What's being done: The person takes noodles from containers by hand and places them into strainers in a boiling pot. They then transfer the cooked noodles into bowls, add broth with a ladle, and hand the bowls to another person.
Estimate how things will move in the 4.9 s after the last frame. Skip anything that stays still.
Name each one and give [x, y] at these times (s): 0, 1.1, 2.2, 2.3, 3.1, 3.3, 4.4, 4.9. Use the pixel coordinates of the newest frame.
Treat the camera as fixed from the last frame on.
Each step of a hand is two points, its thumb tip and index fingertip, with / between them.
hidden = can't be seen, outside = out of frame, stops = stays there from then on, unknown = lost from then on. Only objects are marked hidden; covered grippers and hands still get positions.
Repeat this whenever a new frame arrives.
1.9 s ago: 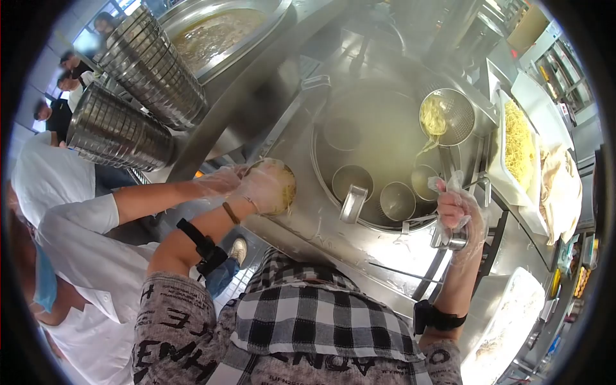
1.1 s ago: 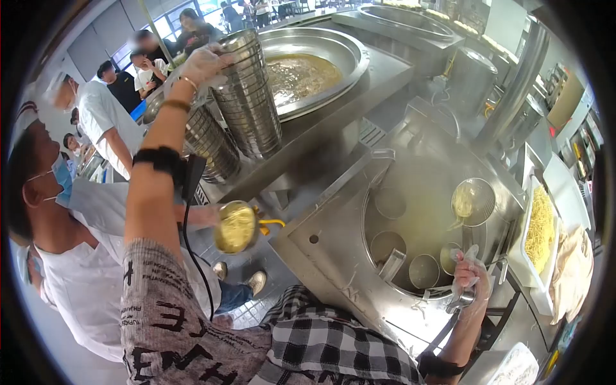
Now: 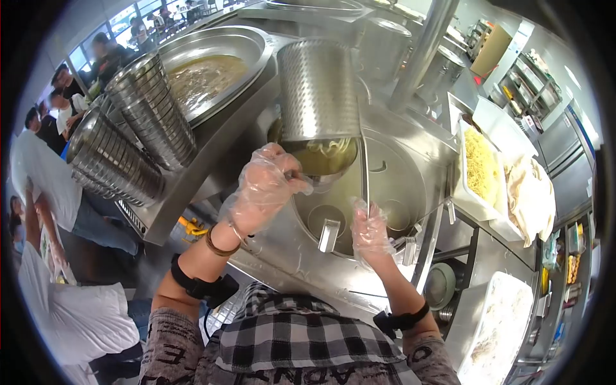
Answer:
perforated steel noodle strainer: [318, 91] [396, 163] [390, 178] stops
steel bowl: [322, 159] [271, 225] [270, 227] [269, 228] [140, 254] [118, 254] hidden hidden
left hand: [303, 189]/[295, 175] [261, 226]/[257, 219] [253, 233]/[245, 226] [250, 234]/[245, 234] [131, 265]/[133, 251] [113, 270]/[114, 259] [110, 280]/[111, 278] [177, 268]/[179, 264]
right hand: [352, 211]/[351, 207] [434, 184]/[436, 192] [425, 157]/[425, 147] [424, 151]/[423, 140] [125, 233]/[123, 217] [120, 234]/[126, 221] [171, 269]/[178, 264] [434, 201]/[443, 201]

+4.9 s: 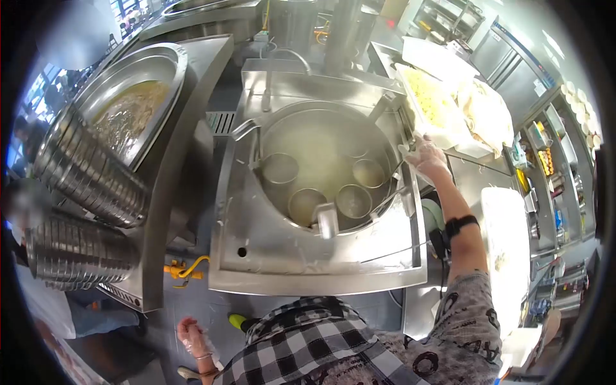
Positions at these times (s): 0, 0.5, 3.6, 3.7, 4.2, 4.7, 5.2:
perforated steel noodle strainer: [369, 173] [401, 142] [281, 98] [293, 95] [372, 139] [373, 171] [365, 173]
steel bowl: hidden hidden [276, 185] [273, 188] [252, 228] [251, 238] [247, 248]
left hand: [191, 324]/[190, 319] [388, 190]/[394, 200] [262, 198]/[251, 185] [262, 204]/[249, 187] [251, 248]/[242, 229] [245, 256]/[239, 248] [243, 274]/[233, 256]
right hand: [410, 147]/[417, 144] [458, 136]/[464, 136] [327, 205]/[323, 191] [351, 193]/[339, 187] [447, 165]/[418, 176] [419, 155]/[421, 155] [394, 255]/[389, 251]

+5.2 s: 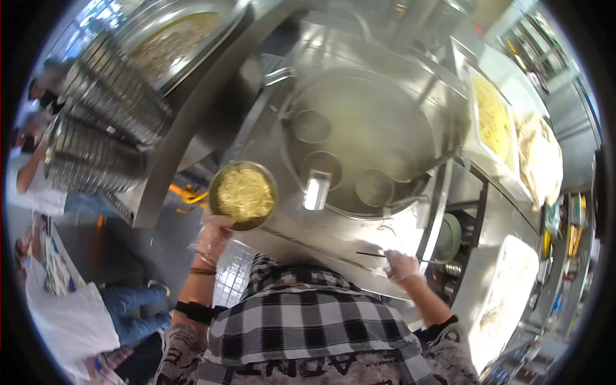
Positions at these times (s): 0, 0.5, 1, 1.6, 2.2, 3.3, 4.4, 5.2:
steel bowl: [244, 195] [240, 208] [227, 218] [211, 233] [144, 248] [197, 199] [333, 85] [328, 72]
long black chopsticks: [397, 257] [358, 256] [298, 239] [257, 219] [166, 245] hidden [355, 215] [443, 236]
left hand: [230, 219]/[227, 199] [225, 231]/[216, 206] [212, 241]/[204, 209] [198, 255]/[189, 226] [141, 270]/[134, 244] [174, 222]/[183, 195] [296, 94]/[303, 85] [318, 77]/[329, 59]
right hand: [388, 261]/[387, 255] [366, 269]/[360, 264] [305, 245]/[306, 241] [277, 231]/[277, 232] [149, 254]/[153, 254] [320, 299]/[310, 308] [352, 249]/[355, 232] [437, 265]/[447, 244]

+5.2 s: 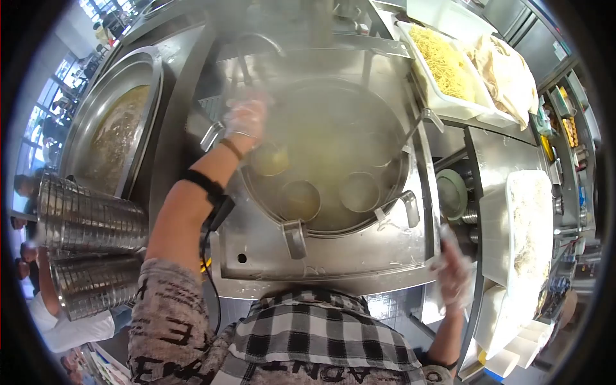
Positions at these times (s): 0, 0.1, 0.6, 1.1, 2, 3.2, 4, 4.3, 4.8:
perforated steel noodle strainer: [269, 159] [269, 159] [269, 159] [269, 159] [269, 159] [269, 159] [279, 156] [283, 155] [298, 123]
steel bowl: [260, 108] [258, 101] [222, 226] [228, 250] [245, 248] [219, 249] [257, 287] [233, 290] [219, 241]
long black chopsticks: [441, 223] [447, 197] [377, 148] [384, 146] [297, 133] [376, 258] hidden hidden hidden
left hand: [253, 118]/[255, 95] [245, 107]/[243, 84] [214, 257]/[201, 237] [224, 275]/[214, 258] [251, 275]/[250, 270] [213, 275]/[211, 272] [253, 316]/[243, 299] [230, 315]/[219, 295] [212, 270]/[200, 252]
right hand: [442, 260]/[446, 235] [456, 224]/[456, 207] [385, 153]/[381, 150] [398, 150]/[394, 147] [315, 135]/[309, 134] [411, 252]/[407, 254] [244, 176]/[240, 174] [280, 128]/[280, 123] [341, 191]/[338, 196]

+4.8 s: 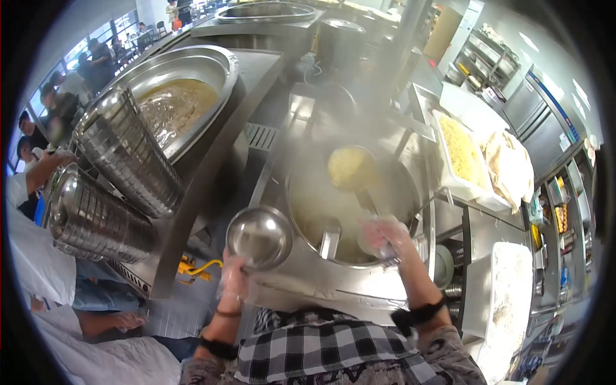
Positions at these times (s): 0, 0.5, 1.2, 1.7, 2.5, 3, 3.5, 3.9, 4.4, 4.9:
perforated steel noodle strainer: [393, 210] [393, 210] [393, 210] [393, 210] [393, 210] [393, 210] [393, 217] [411, 203] [420, 197] [415, 134]
perforated steel noodle strainer: [351, 167] [349, 159] [336, 154] [319, 81] [314, 153] [312, 183] stops
steel bowl: [259, 238] [293, 189] [302, 183] [318, 187] [140, 312] hidden hidden hidden hidden hidden
steel bowl: hidden hidden hidden hidden hidden hidden hidden [53, 172] [373, 232] [418, 197]
left hand: [244, 261]/[233, 243] [292, 211]/[264, 194] [296, 201]/[275, 181] [303, 207]/[287, 181] [150, 345]/[141, 330] [108, 328]/[108, 315] [50, 223]/[53, 226] [47, 211]/[49, 204] [347, 257]/[347, 250] [412, 199]/[401, 190]
right hand: [377, 223]/[373, 227] [365, 234]/[371, 243] [360, 230]/[359, 234] [370, 196]/[371, 194] [285, 144]/[280, 141] [353, 170]/[346, 163] [425, 245]/[430, 252] [433, 255]/[429, 258] [435, 246]/[437, 253] [440, 238]/[446, 223]

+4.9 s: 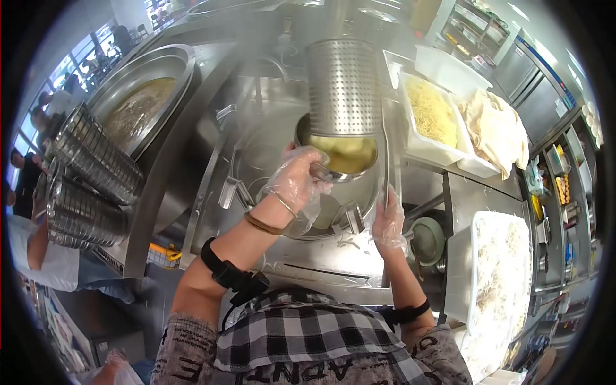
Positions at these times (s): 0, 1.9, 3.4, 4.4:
perforated steel noodle strainer: [344, 89] [345, 175] [345, 175] hidden
perforated steel noodle strainer: [320, 211] [320, 211] [310, 203] [295, 205]
steel bowl: [337, 154] [214, 223] stops
long black chopsticks: [327, 271] [350, 253] [362, 176] [348, 47]
left hand: [318, 155]/[311, 148] [277, 239]/[283, 225] [320, 219]/[312, 242] [301, 210]/[304, 222]
right hand: [380, 203]/[387, 185] [368, 258]/[365, 256] [365, 175]/[357, 174] [367, 73]/[373, 69]

